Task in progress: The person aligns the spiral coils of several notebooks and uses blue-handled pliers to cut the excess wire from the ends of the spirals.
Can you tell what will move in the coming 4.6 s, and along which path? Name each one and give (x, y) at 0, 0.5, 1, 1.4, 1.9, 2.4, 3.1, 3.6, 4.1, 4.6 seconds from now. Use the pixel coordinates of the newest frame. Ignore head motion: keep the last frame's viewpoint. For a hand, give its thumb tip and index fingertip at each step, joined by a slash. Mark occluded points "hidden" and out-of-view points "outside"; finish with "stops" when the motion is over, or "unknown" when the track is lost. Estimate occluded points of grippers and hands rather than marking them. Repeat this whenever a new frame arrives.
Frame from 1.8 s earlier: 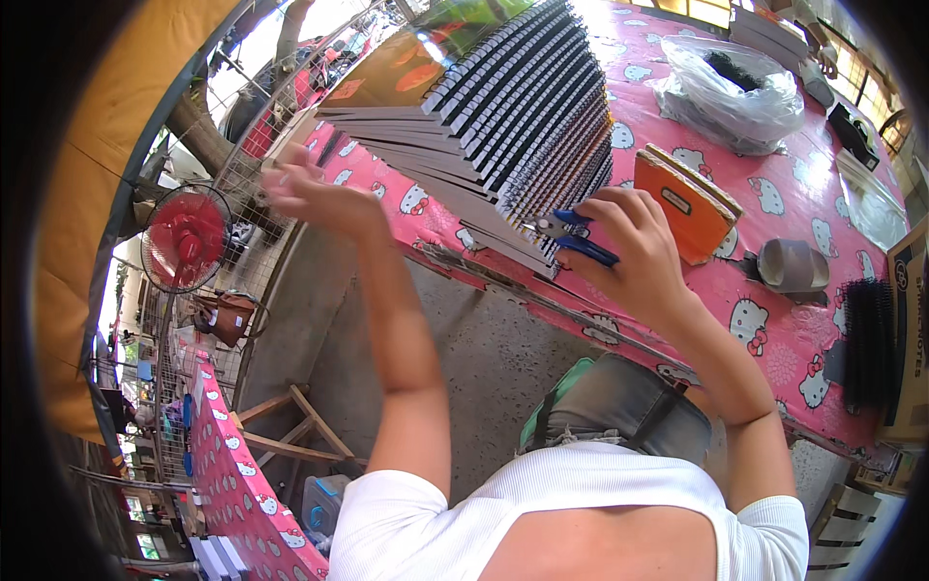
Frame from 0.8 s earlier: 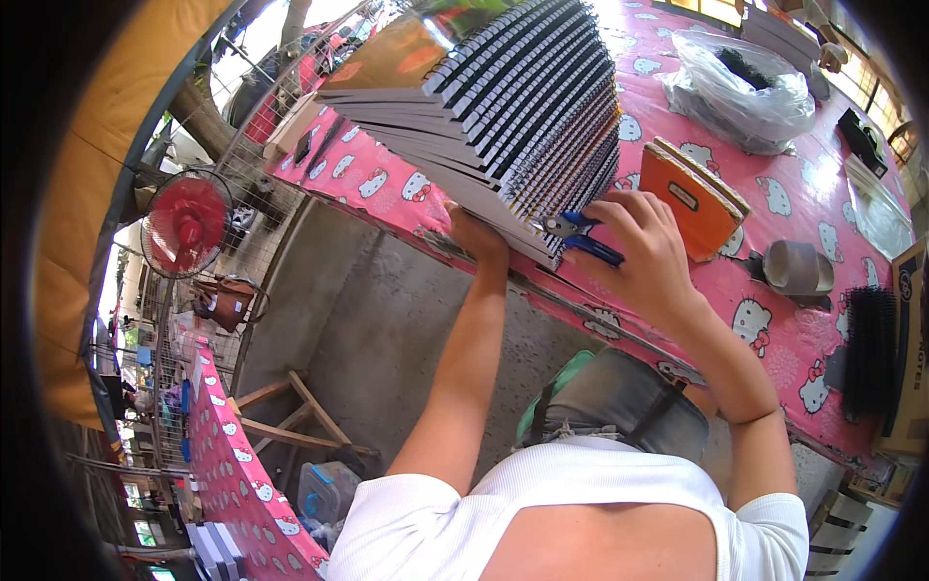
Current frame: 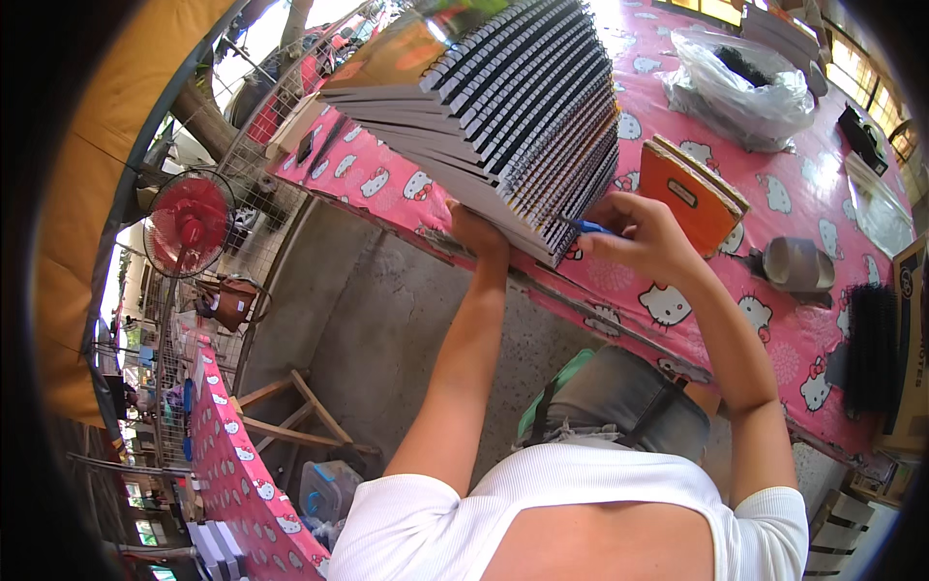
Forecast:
blue-handled pliers: (588, 227) (572, 247) (575, 249) (574, 238) (585, 241) (589, 244) (611, 246) (600, 250) (585, 243) (596, 244)
right hand: (579, 254)/(589, 228) (576, 236)/(578, 250) (573, 238)/(582, 239) (574, 253)/(591, 217) (584, 251)/(600, 216) (580, 253)/(599, 229) (603, 264)/(603, 242) (595, 267)/(600, 237) (590, 260)/(590, 226) (600, 251)/(596, 221)

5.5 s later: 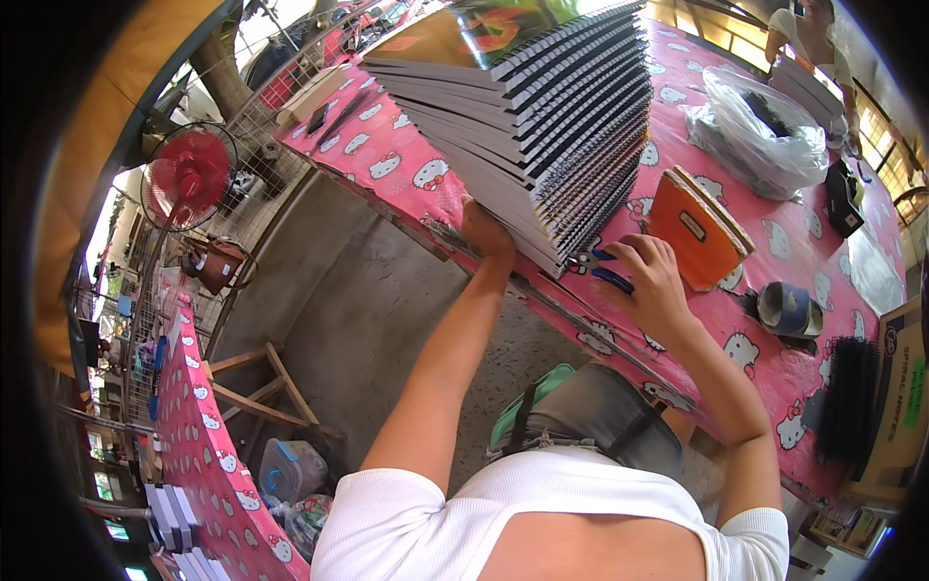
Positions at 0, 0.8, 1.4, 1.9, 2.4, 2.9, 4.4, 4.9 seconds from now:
right hand: (602, 281)/(613, 244) (599, 280)/(607, 250) (596, 280)/(605, 249) (589, 280)/(598, 260) (595, 288)/(608, 264) (593, 266)/(603, 279) (594, 287)/(611, 264) (588, 286)/(605, 270)

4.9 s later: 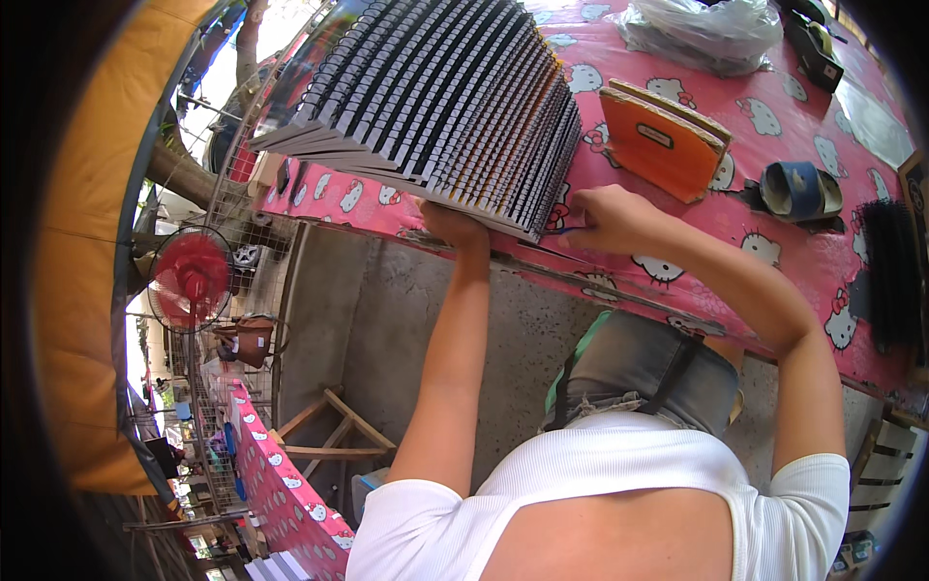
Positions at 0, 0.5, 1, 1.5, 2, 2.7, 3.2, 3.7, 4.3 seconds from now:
blue-handled pliers: (576, 225) (574, 232) (583, 236) (567, 235) (572, 232) (571, 234) (653, 221) (646, 233) (646, 233)
stack of spiral notebooks: (441, 110) (441, 110) (441, 110) (441, 110) (441, 110) (441, 110) (441, 110) (435, 100) (490, 68)
left hand: (431, 185)/(435, 177) (429, 186)/(433, 177) (434, 183)/(433, 177) (432, 187)/(435, 183) (433, 186)/(436, 183) (435, 187)/(438, 180) (432, 191)/(435, 186) (432, 198)/(446, 182) (491, 205)/(493, 197)
right hand: (568, 241)/(582, 217) (580, 247)/(577, 209) (565, 240)/(585, 227) (565, 243)/(576, 219) (576, 249)/(576, 211) (567, 247)/(576, 218) (636, 243)/(652, 210) (555, 140)/(548, 163) (580, 81)/(561, 108)

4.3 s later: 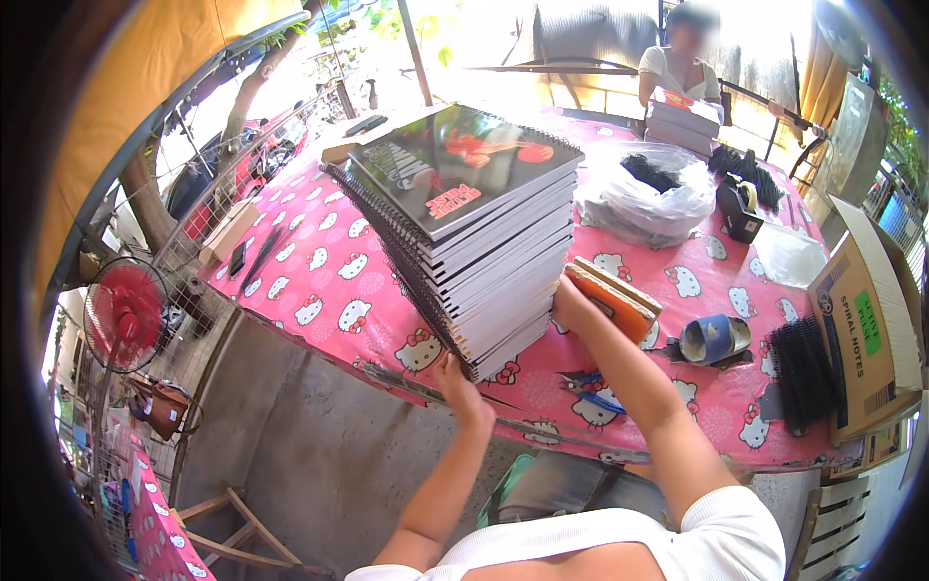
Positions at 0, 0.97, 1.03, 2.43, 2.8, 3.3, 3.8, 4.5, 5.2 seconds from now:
blue-handled pliers: (592, 391) (592, 391) (592, 391) (592, 391) (592, 391) (592, 391) (592, 391) (585, 390) (518, 224)
stack of spiral notebooks: (472, 232) (457, 238) (457, 238) (463, 226) (455, 243) (456, 241) (445, 255) stops
left hand: (448, 355)/(448, 347) (411, 337)/(414, 326) (413, 337)/(416, 327) (361, 305)/(387, 307) (377, 281)/(403, 293) (382, 265)/(411, 274) (323, 248)/(344, 240) (364, 148)/(360, 124) (441, 203)/(417, 194)
right hand: (539, 254)/(516, 275) (558, 381)/(564, 357) (558, 381)/(564, 356) (528, 232)/(486, 263) (493, 238)/(480, 251) (522, 327)/(527, 292) (525, 223)/(559, 180) (584, 411)/(604, 362) (505, 232)/(533, 203)

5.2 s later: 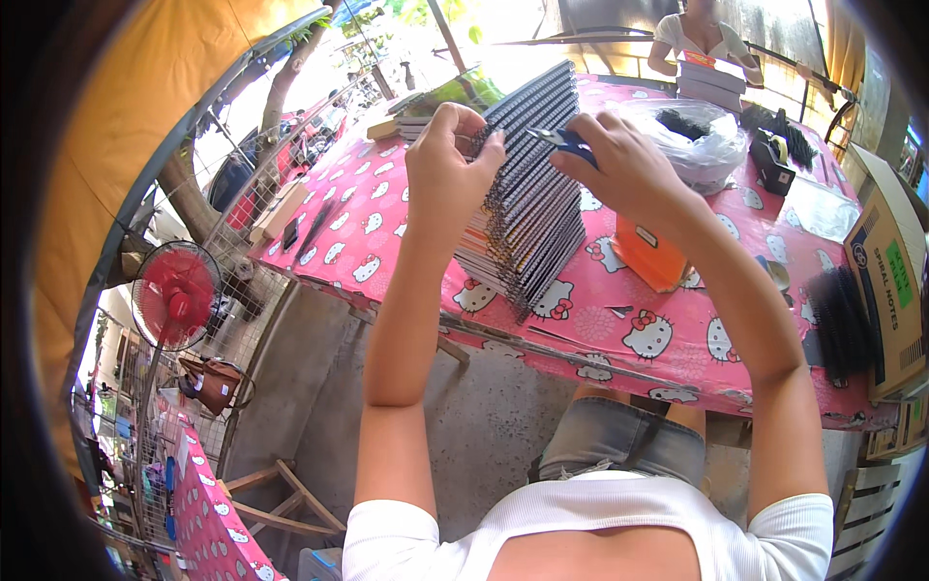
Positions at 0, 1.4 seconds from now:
blue-handled pliers: (566, 142) (540, 141)
left hand: (500, 136)/(479, 129) (480, 133)/(459, 132)
right hand: (556, 159)/(578, 138) (523, 160)/(580, 159)

